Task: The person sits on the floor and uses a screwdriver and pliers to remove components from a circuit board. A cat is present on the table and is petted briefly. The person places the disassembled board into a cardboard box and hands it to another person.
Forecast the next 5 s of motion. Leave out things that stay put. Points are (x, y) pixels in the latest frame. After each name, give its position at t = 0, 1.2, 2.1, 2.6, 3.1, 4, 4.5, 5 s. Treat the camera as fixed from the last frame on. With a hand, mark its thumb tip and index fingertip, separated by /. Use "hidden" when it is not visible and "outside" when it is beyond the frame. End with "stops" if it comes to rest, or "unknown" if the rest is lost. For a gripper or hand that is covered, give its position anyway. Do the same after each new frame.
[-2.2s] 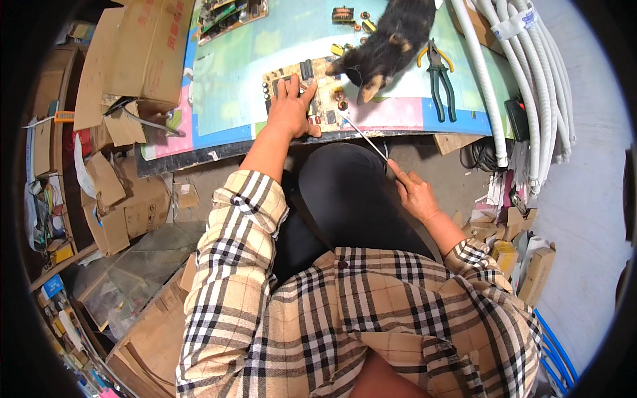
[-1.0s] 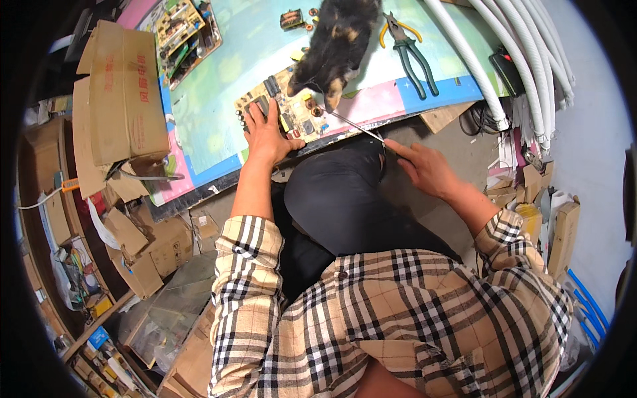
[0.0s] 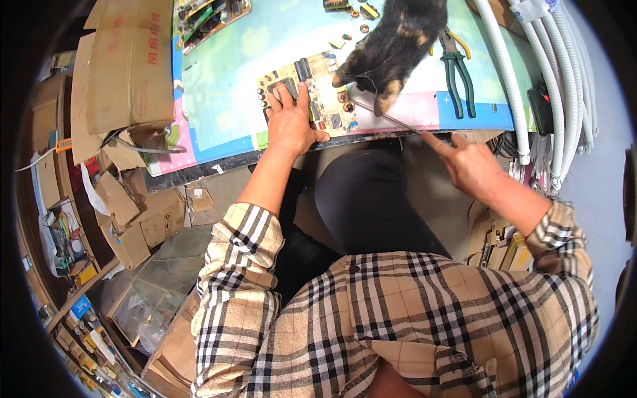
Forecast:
beige circuit board: (309, 98) (290, 95) (293, 92) (292, 94) stops
long green-handled screwdriver: (410, 128) (393, 131) (397, 122) (382, 137) (377, 133) (386, 129) (384, 152) (393, 120)
left hand: (324, 138)/(300, 83) (323, 117)/(276, 81) (308, 133)/(276, 81) (310, 135)/(282, 81) (305, 132)/(276, 78) (309, 134)/(282, 81) unknown
right hand: (452, 160)/(429, 131) (412, 167)/(404, 139) (423, 142)/(407, 124) (412, 172)/(395, 144) (403, 160)/(388, 137) (415, 157)/(399, 134) (402, 173)/(386, 150) (428, 141)/(406, 121)

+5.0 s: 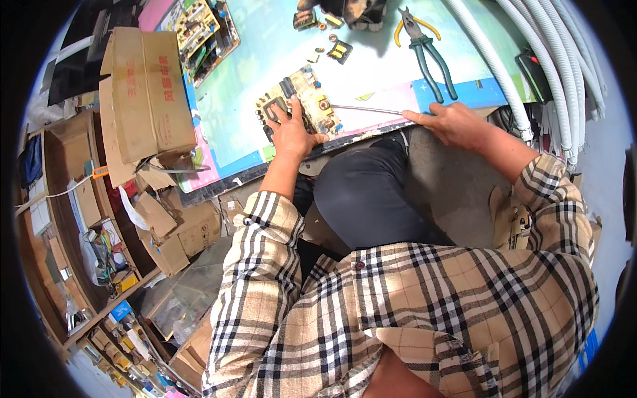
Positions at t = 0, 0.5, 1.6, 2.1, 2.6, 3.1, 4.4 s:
long green-handled screwdriver: (394, 112) (392, 111) (388, 110) (373, 138) (369, 133) (360, 124) (317, 88)
yellow-handled cutting pliers: (413, 26) (413, 26) (413, 26) (413, 26) (413, 26) (413, 26) (433, 17)
left hand: (325, 140)/(292, 95) (327, 140)/(295, 95) (322, 140)/(293, 96) (328, 140)/(296, 97) (336, 134)/(303, 92) (340, 131)/(307, 89) (310, 135)/(290, 115)
right hand: (432, 127)/(405, 111) (434, 127)/(408, 111) (420, 123)/(396, 110) (403, 160)/(389, 138) (403, 161)/(395, 138) (420, 141)/(407, 117) (448, 15)/(453, 12)

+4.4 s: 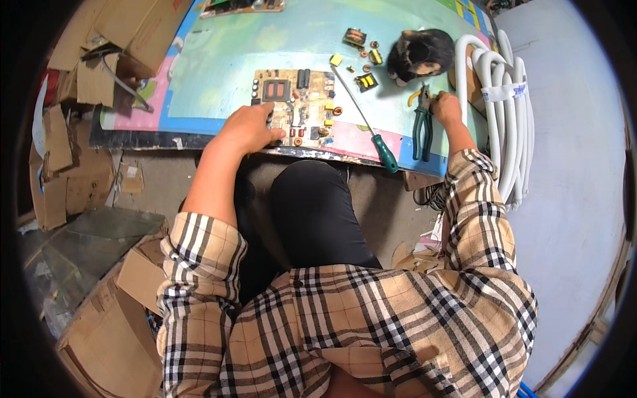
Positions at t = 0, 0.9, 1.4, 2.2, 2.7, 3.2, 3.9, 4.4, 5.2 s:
yellow-handled cutting pliers: (422, 96) (367, 114) (345, 116) (346, 135) (342, 121) (352, 122) (349, 122) stops
left hand: (280, 135)/(267, 105) (351, 128)/(347, 137) (359, 148)/(349, 149) (352, 110)/(340, 127) (341, 102)/(334, 118) (291, 111)/(281, 97) (305, 137)/(290, 117) (308, 139)/(289, 122) (304, 136)/(295, 115)
right hand: (434, 100)/(438, 100) (378, 124)/(381, 117) (353, 116)/(341, 125) (343, 130)/(344, 139) (341, 124)/(353, 123) (355, 132)/(365, 132) (353, 132)/(363, 134) (348, 131)/(359, 133) (351, 136)/(359, 134)

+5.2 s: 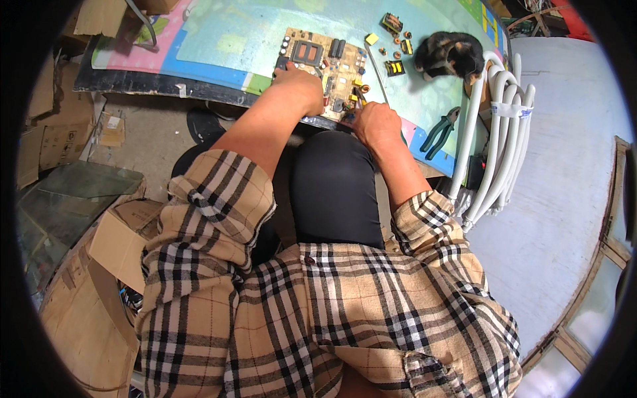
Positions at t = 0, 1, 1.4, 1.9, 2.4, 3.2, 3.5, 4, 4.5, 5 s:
beige circuit board: (321, 74) (321, 74) (320, 74) (321, 73) (321, 74) (322, 74) (323, 75) (321, 74) (314, 75) (308, 70)
yellow-handled cutting pliers: (361, 99) (359, 95) (360, 94) (365, 101) (365, 101) (365, 99) (363, 97) (363, 118) (372, 100) (362, 109)
left hand: (312, 107)/(305, 85) (312, 105)/(305, 88) (315, 103)/(305, 87) (315, 106)/(306, 91) (318, 105)/(306, 88) (315, 104)/(311, 87) (314, 104)/(310, 86) (314, 111)/(306, 92) (308, 116)/(296, 89) (330, 109)/(317, 92)
right hand: (360, 117)/(367, 118) (362, 110)/(366, 114) (365, 101)/(373, 101) (354, 105)/(353, 119) (362, 107)/(370, 115) (364, 108)/(372, 114) (363, 106)/(370, 112) (355, 99)/(354, 112) (360, 99)/(356, 114) (357, 107)/(348, 116)

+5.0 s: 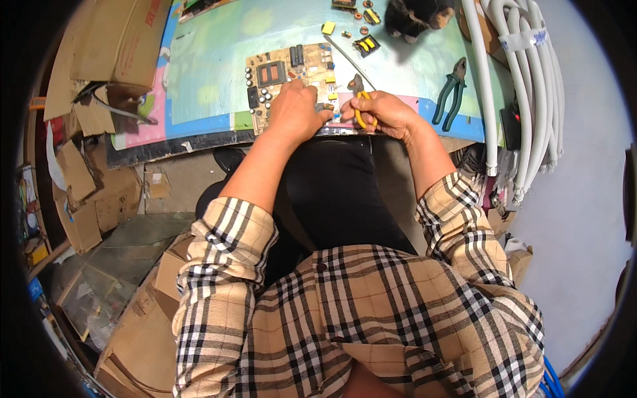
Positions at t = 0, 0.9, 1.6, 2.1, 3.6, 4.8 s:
beige circuit board: (292, 86) (281, 81) stops
yellow-handled cutting pliers: (359, 101) (335, 105) (328, 103) (327, 103) (343, 115) (333, 99)
small copper ring coil: (327, 106) (319, 103) (318, 102) (318, 102) (325, 94) (312, 102)
left hand: (328, 113)/(310, 101) (320, 110)/(313, 103) (321, 110)/(313, 103) (321, 109)/(313, 103) (317, 111)/(314, 87) (314, 107)/(304, 101)
right hand: (353, 101)/(347, 113) (351, 112)/(354, 105) (346, 109)/(347, 95) (343, 106)/(350, 99) (344, 121)/(349, 127) (349, 106)/(351, 100)

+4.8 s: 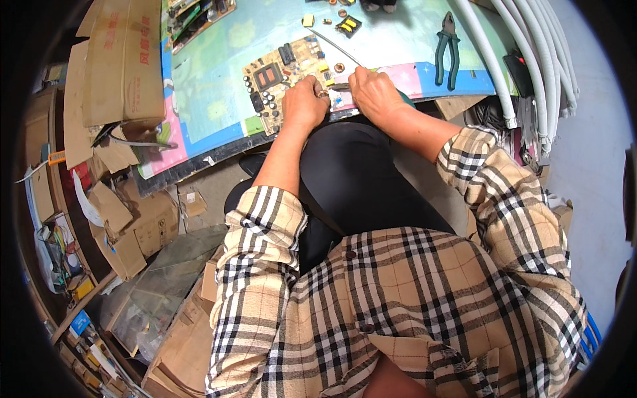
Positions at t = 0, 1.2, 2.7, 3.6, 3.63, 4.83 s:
beige circuit board: (287, 80) (286, 79) (297, 82) (305, 84) (304, 84) (257, 73)
long green-handled screwdriver: (348, 56) (348, 56) (348, 56) (348, 56) (348, 56) (370, 66)
yellow-handled cutting pliers: (343, 88) (335, 88) (351, 21) (374, 75) (381, 70) (403, 62)
small copper ring coil: (323, 95) (324, 91) (341, 27) (347, 16) stops
left hand: (326, 99)/(315, 95) (323, 95)/(312, 94) (280, 50)/(282, 44) (274, 114)/(259, 118) (273, 114)/(259, 119) (239, 96)/(248, 93)
right hand: (361, 91)/(361, 84) (346, 85)/(350, 80) (342, 31)/(358, 36) (372, 81)/(386, 80) (377, 75)/(392, 73) (392, 87)/(402, 81)

